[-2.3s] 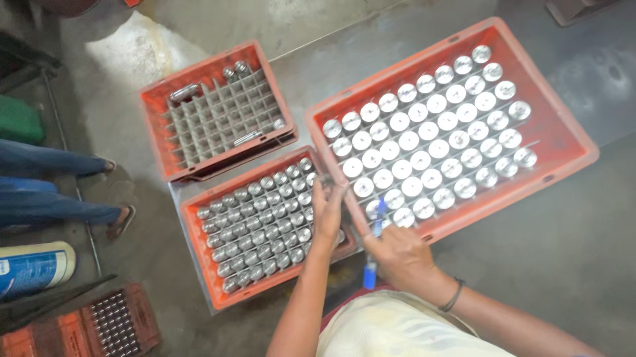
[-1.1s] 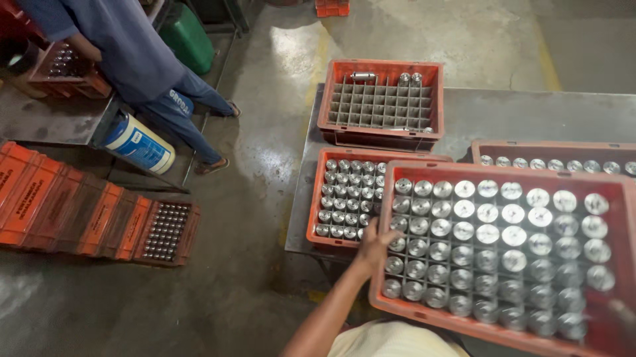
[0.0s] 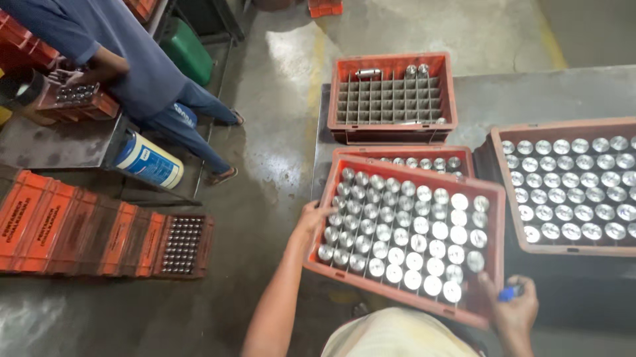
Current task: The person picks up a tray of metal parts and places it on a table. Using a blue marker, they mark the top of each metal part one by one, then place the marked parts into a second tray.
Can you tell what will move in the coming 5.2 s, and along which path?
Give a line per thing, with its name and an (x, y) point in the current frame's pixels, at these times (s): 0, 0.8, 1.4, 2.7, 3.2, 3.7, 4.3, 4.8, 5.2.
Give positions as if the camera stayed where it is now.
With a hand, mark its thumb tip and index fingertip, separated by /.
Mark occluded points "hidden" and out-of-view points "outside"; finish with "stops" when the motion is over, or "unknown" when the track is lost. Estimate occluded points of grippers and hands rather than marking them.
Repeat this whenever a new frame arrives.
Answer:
orange tray of metal parts: (402, 236) (404, 194) (405, 198) (396, 189) stops
blue marker: (510, 293) (461, 247) (468, 258) outside outside outside outside stops
left hand: (341, 206)/(336, 198) (341, 180)/(327, 182) (337, 197)/(330, 194) (516, 263)/(517, 238) (513, 261)/(514, 243) (508, 254)/(510, 241) (509, 220)/(485, 209) (515, 251)/(481, 232) (509, 252)/(481, 237)
right hand: (483, 275)/(505, 282) (435, 246)/(451, 238) (450, 247)/(462, 254) outside outside outside outside outside outside

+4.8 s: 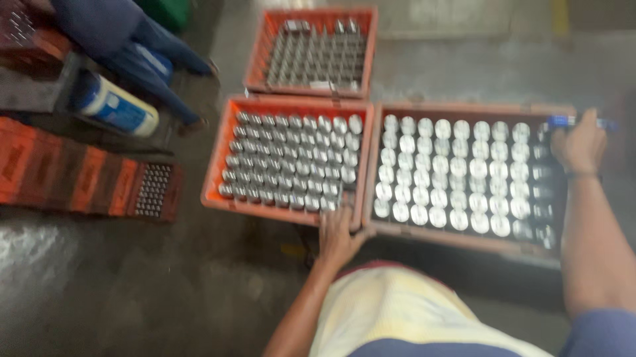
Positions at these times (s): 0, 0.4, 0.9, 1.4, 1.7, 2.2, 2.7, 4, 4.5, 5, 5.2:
blue marker: (578, 123) (579, 121) (478, 202) (443, 217) (443, 221) (404, 218) (401, 215) hidden hidden (325, 237) (272, 220)
cylindrical metal part: (226, 190) (226, 190) (226, 190) (226, 190) (226, 190) (221, 194) (220, 193) (256, 191) (269, 188) (257, 199) (251, 193)
left hand: (377, 230)/(352, 209) (374, 230)/(354, 213) (318, 212)/(311, 197) (218, 185)/(223, 167) (218, 178)/(212, 163) (221, 195)/(223, 191) (219, 199)/(217, 190) (259, 179)/(266, 186) (274, 191)/(275, 185) (251, 181)/(265, 186) (243, 175)/(258, 177)
right hand: (556, 115)/(580, 112) (554, 117)/(578, 113) (456, 195)/(466, 195) (429, 206)/(438, 210) (434, 208)/(442, 208) (400, 202)/(398, 197) (397, 200)/(397, 200) (388, 222)/(395, 213) (369, 222)/(377, 214) (315, 217)/(320, 206) (264, 210)/(263, 196)

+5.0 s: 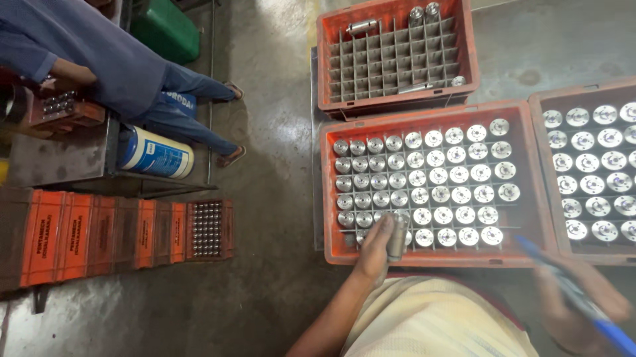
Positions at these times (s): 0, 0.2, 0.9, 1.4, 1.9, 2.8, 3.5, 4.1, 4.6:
blue marker: (578, 296) (495, 285) (435, 286) (430, 286) (456, 270) (424, 282) (445, 275) (424, 281) (425, 288)
cylindrical metal part: (396, 239) (388, 233) (375, 235) (370, 239) hidden hidden hidden hidden hidden
cylindrical metal part: hidden hidden hidden hidden hidden (369, 232) (350, 226) hidden hidden
left hand: (387, 220)/(400, 221) (376, 215)/(390, 213) (358, 213)/(381, 214) (369, 224)/(374, 216) (351, 238)/(340, 222) (361, 216)/(369, 209) (366, 234)/(353, 214) (373, 215)/(384, 207) (374, 219)/(369, 213)
right hand: (540, 265)/(545, 250) (470, 269)/(462, 251) (411, 272)/(404, 258) (409, 277)/(401, 261) (432, 257)/(425, 243) (403, 274)/(397, 257) (424, 264)/(418, 247) (404, 271)/(401, 255) (406, 277)/(401, 262)

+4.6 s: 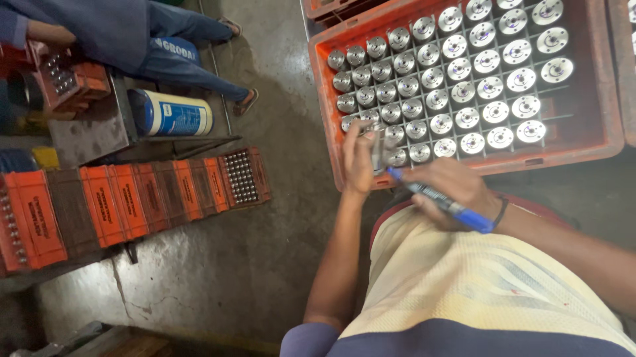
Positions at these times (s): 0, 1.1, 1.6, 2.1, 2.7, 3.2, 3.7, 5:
blue marker: (440, 199) (477, 179) (469, 186) (462, 198) (504, 171) (517, 169) (484, 194) (556, 178)
cylindrical metal part: hidden (390, 135) (407, 141) (403, 145) (390, 135) hidden hidden hidden
cylindrical metal part: hidden hidden hidden hidden hidden (404, 129) (423, 134) hidden
left hand: (380, 135)/(376, 129) (382, 118)/(401, 111) (397, 126)/(415, 116) (399, 125)/(406, 118) (403, 134)/(389, 117) (415, 135)/(398, 120) (413, 111)/(433, 112) (447, 132)/(423, 119)
right hand: (418, 191)/(410, 176) (452, 167)/(447, 149) (443, 179)/(433, 166) (439, 183)/(434, 169) (475, 156)/(472, 141) (486, 155)/(482, 139) (457, 183)/(451, 167) (529, 162)/(526, 146)

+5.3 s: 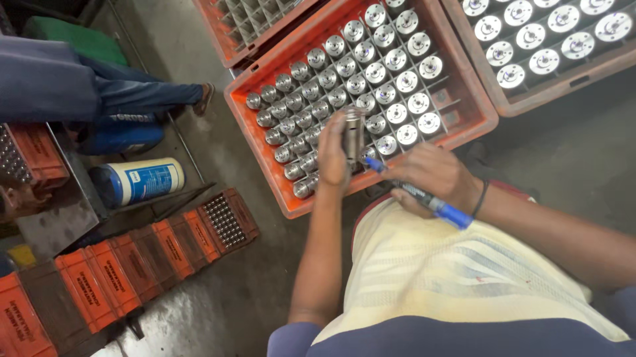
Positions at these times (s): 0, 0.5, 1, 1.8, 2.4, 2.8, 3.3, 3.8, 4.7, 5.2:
blue marker: (417, 192) (431, 177) (451, 167) (442, 177) (476, 160) (485, 161) (453, 178) (476, 165) (455, 167) (453, 188)
cylindrical metal part: (353, 136) (366, 141) (359, 135) hidden hidden hidden hidden hidden hidden hidden
cylindrical metal part: hidden hidden hidden (382, 133) (375, 119) hidden hidden hidden hidden hidden
cylindrical metal part: hidden hidden hidden hidden hidden (377, 112) (392, 124) (390, 119) hidden hidden
left hand: (339, 119)/(351, 107) (361, 125)/(363, 118) (375, 132)/(357, 121) (372, 115)/(383, 111) (390, 127)/(372, 104) (388, 113)/(373, 96) (377, 103)/(399, 103) (400, 119)/(387, 105) (386, 103)/(406, 104) (394, 111)/(401, 106)
right hand: (401, 183)/(392, 169) (402, 180)/(394, 166) (425, 158)/(421, 144) (415, 174)/(409, 160) (449, 149)/(446, 135) (457, 149)/(452, 135) (424, 175)/(421, 160) (449, 153)/(444, 138) (428, 165)/(423, 151) (434, 173)/(429, 160)

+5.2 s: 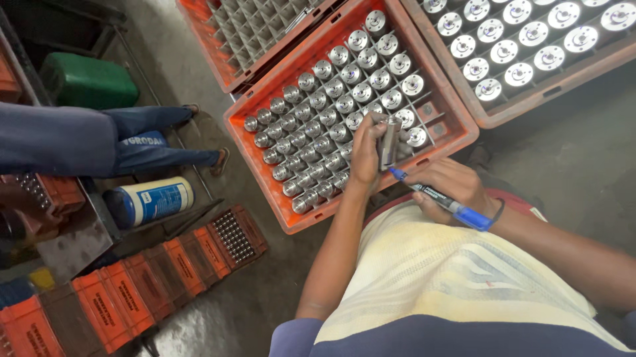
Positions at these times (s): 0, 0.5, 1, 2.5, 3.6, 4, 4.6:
blue marker: (440, 198) (463, 174) (427, 194) (442, 176) (424, 186) (418, 190) (399, 200)
cylindrical metal part: hidden hidden hidden hidden (322, 173) (316, 179) (341, 174)
left hand: (383, 126)/(390, 121) (385, 165)/(363, 162) (358, 128)/(383, 124) (356, 170)/(344, 154) (336, 166)/(336, 159) (327, 179)/(326, 166) (335, 157)/(338, 149)
right hand: (421, 185)/(416, 173) (437, 164)/(434, 149) (405, 184)/(397, 170) (414, 172)/(409, 158) (400, 180)/(394, 168) (390, 189)/(382, 176) (373, 206)/(366, 195)

